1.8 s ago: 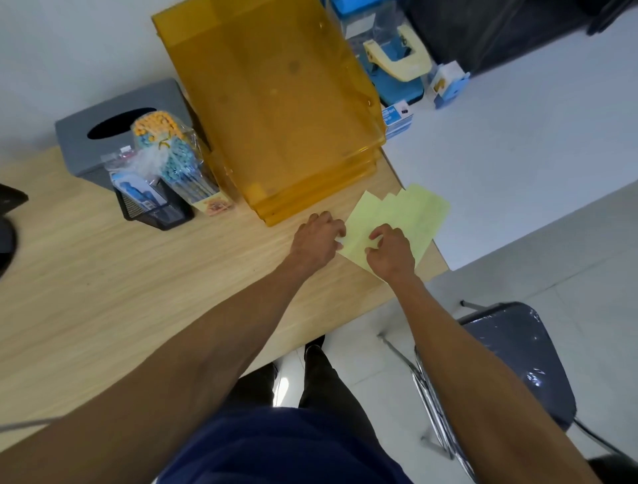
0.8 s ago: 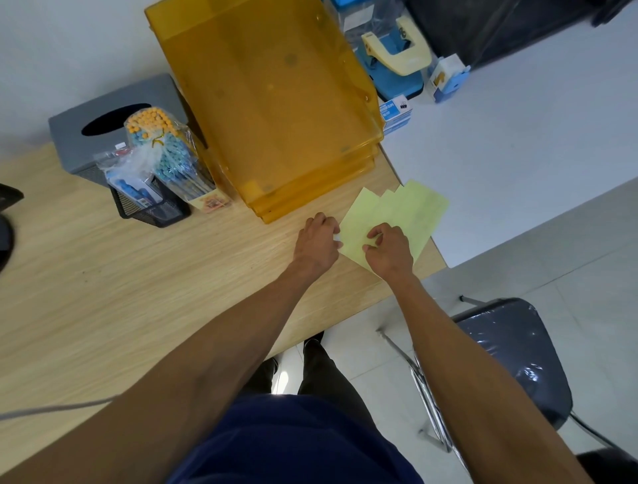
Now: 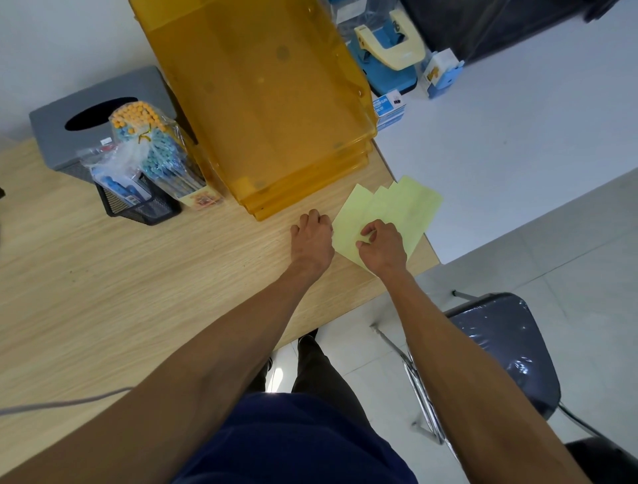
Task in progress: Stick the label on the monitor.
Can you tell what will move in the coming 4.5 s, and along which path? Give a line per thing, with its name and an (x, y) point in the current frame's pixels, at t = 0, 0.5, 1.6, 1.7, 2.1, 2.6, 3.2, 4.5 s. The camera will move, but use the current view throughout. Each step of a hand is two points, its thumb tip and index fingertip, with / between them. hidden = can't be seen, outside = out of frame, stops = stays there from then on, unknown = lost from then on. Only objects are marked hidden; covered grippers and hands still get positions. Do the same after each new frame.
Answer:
small white label: hidden hidden (329, 239) (328, 240) (330, 241) (327, 241) (233, 248) outside
left hand: (322, 236)/(326, 224) (318, 239)/(328, 233) (317, 238)/(327, 222) (316, 238)/(326, 222) (318, 238)/(331, 219) (310, 242)/(326, 218) (231, 248)/(233, 251) outside
right hand: (360, 241)/(364, 234) (359, 241)/(364, 234) (336, 240)/(334, 235) (338, 242)/(334, 235) (336, 242)/(334, 234) (337, 236)/(334, 239) (242, 242)/(240, 248) outside

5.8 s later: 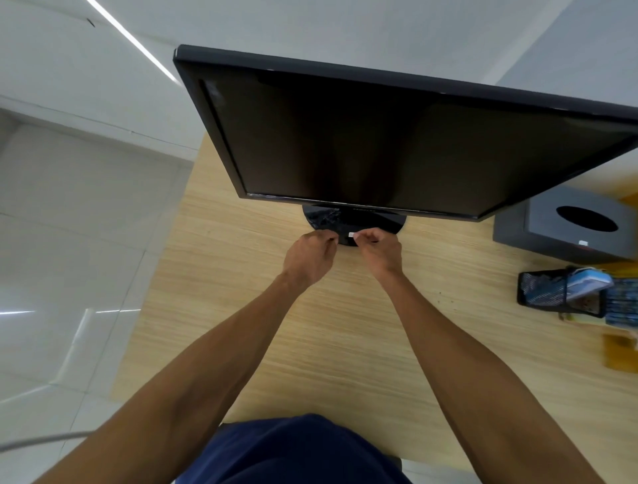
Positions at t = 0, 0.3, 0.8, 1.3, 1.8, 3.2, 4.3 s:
left hand: (332, 240)/(336, 239) (329, 254)/(342, 236) (328, 252)/(346, 228) (325, 252)/(347, 228) (326, 252)/(348, 229) (329, 254)/(347, 228) (337, 256)/(347, 238)
right hand: (355, 235)/(354, 236) (355, 235)/(352, 237) (358, 233)/(354, 237) (358, 236)/(357, 238) (360, 236)/(359, 238) (365, 234)/(369, 239) (364, 236)/(370, 240)

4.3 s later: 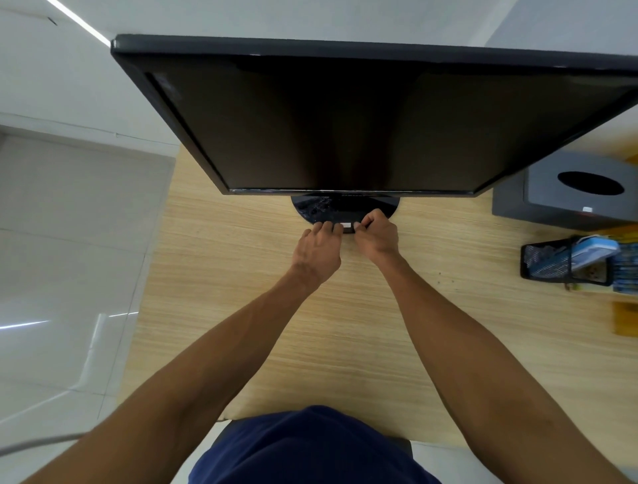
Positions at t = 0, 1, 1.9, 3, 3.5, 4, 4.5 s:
black computer monitor: (364, 128) (364, 128) (361, 116) (406, 145) (424, 144) (430, 139) (431, 132)
left hand: (328, 245)/(338, 226) (301, 232)/(305, 234) (235, 172)/(263, 169) (297, 196)/(318, 192) (326, 192)/(350, 187) (340, 187)/(357, 185) (346, 182)/(359, 182)
right hand: (355, 222)/(362, 226) (369, 231)/(370, 228) (490, 180)/(502, 158) (615, 200)/outside outside outside outside

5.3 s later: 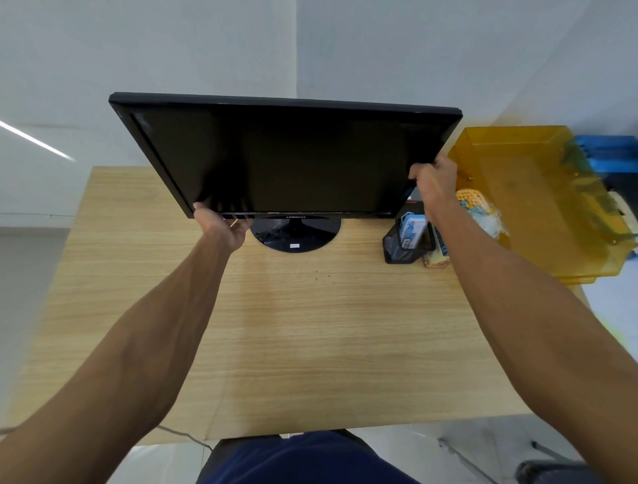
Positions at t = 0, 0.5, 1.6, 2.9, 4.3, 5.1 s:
yellow label backing sheet: (618, 336) (618, 336) (618, 336) outside outside outside
black computer monitor: (291, 162) (293, 160) (277, 150) (277, 150) hidden hidden
left hand: (204, 201)/(227, 200) (209, 197)/(232, 201) (357, 271)/(358, 280) (568, 369)/(552, 342) outside outside
right hand: (411, 176)/(411, 159) (412, 174)/(410, 160) (401, 300)/(392, 295) (579, 366)/(595, 337) outside outside

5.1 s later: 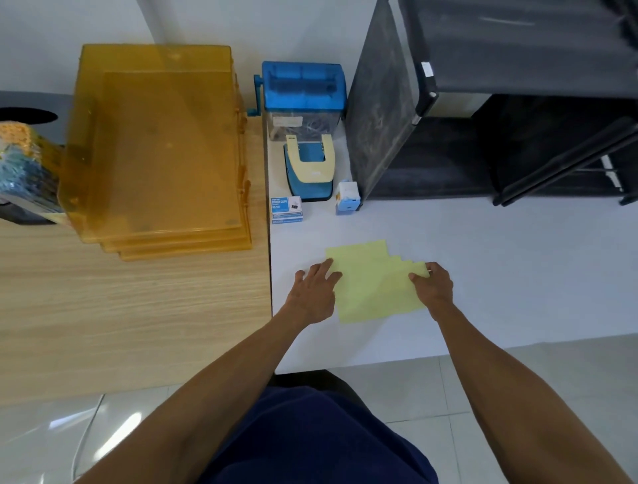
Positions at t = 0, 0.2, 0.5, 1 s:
yellow label backing sheet: (373, 282) (382, 285) (389, 282) (424, 277)
left hand: (330, 292)/(337, 271) (337, 299)/(346, 279) (344, 300)/(358, 281) (364, 295)/(382, 274)
right hand: (413, 275)/(423, 269) (426, 278)/(438, 270) (395, 282)/(420, 257) (404, 290)/(429, 261)

